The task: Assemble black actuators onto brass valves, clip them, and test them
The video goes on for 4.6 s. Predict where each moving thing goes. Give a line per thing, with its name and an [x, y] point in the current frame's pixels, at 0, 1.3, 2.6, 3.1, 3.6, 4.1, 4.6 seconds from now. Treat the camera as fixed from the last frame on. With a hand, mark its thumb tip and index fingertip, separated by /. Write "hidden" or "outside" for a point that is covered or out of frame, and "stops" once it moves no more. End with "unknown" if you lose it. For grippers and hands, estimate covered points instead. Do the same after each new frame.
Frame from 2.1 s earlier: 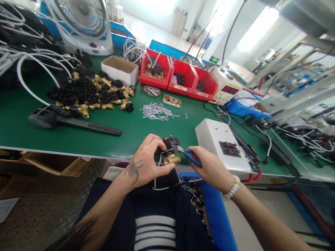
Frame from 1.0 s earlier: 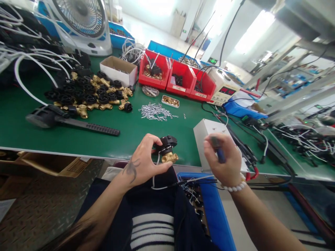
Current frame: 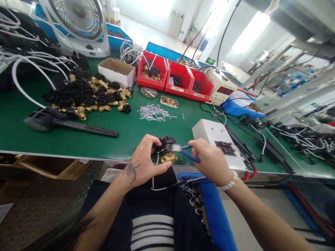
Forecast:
blue-handled cutting pliers: [185, 151] [182, 152] [204, 144] [183, 153] [191, 148] [204, 143] [185, 153]
left hand: [168, 162]/[160, 147] [167, 161]/[160, 147] [169, 162]/[162, 154] stops
right hand: [199, 147]/[194, 144] [196, 149]/[190, 147] [199, 150]/[195, 145] [195, 154]/[189, 151] [197, 150]/[192, 147] [197, 150]/[190, 145] [197, 153]/[189, 150]

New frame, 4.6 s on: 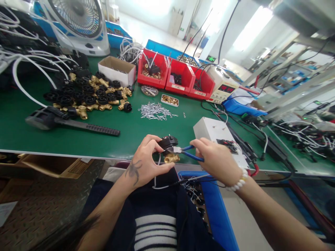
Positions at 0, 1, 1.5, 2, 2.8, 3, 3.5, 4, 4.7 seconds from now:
black actuator with brass valve: [169, 148] [181, 150] [169, 145] [168, 145] [198, 152] [206, 157] [202, 155] [199, 165] [199, 169]
blue-handled cutting pliers: [187, 151] [212, 140] [207, 148] [193, 146] hidden hidden hidden [191, 142] [191, 142]
left hand: [170, 161]/[162, 152] [185, 165]/[183, 153] [173, 158]/[165, 149] [170, 159]/[161, 150] [198, 167]/[194, 156] [202, 163]/[204, 162] [195, 156]/[188, 137] [206, 185]/[199, 150] [197, 162]/[193, 155]
right hand: [199, 151]/[192, 148] [185, 152]/[186, 148] [196, 148]/[193, 145] [192, 154]/[186, 148] [207, 157]/[197, 133] [213, 163]/[210, 135] [210, 161]/[200, 137] [212, 125]/[210, 123] [214, 119]/[211, 123]

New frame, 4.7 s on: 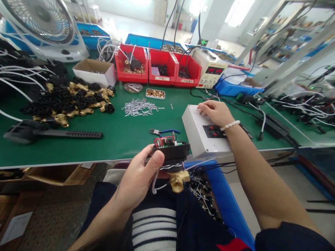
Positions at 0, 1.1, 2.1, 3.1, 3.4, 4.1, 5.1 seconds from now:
black actuator with brass valve: [173, 159] [172, 159] [160, 151] [162, 150] [162, 150] [159, 149] [157, 151]
left hand: [163, 152]/[171, 146] [157, 146]/[173, 148] [140, 139]/[162, 138] [156, 153]/[149, 132] [149, 141]/[155, 134] [142, 140]/[160, 138] [139, 140]/[161, 142]
right hand: [198, 105]/[197, 110] [200, 99]/[198, 111] [200, 98]/[200, 112] [203, 94]/[200, 111] [199, 96]/[199, 110] [198, 105]/[199, 110] [197, 107]/[199, 110]

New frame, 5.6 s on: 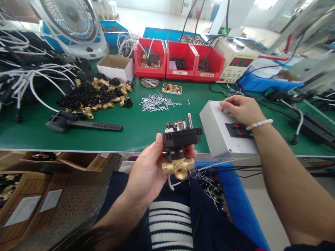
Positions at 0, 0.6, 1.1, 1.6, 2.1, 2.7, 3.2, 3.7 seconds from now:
black actuator with brass valve: [180, 146] [159, 153] [157, 157] [166, 151] [179, 147] [173, 143] [168, 135] [171, 135]
left hand: [160, 134]/[185, 138] [169, 142]/[182, 143] [170, 148]/[183, 147] [145, 131]/[183, 139] [152, 128]/[180, 123] [147, 127]/[173, 131] [153, 131]/[167, 127] [154, 131]/[176, 127]
right hand: [219, 104]/[221, 107] [216, 109]/[219, 108] [219, 106]/[220, 107] [239, 156]/[252, 154] [203, 193]/[195, 197] [200, 175]/[195, 178] [195, 182]/[187, 173] [193, 187]/[188, 182]

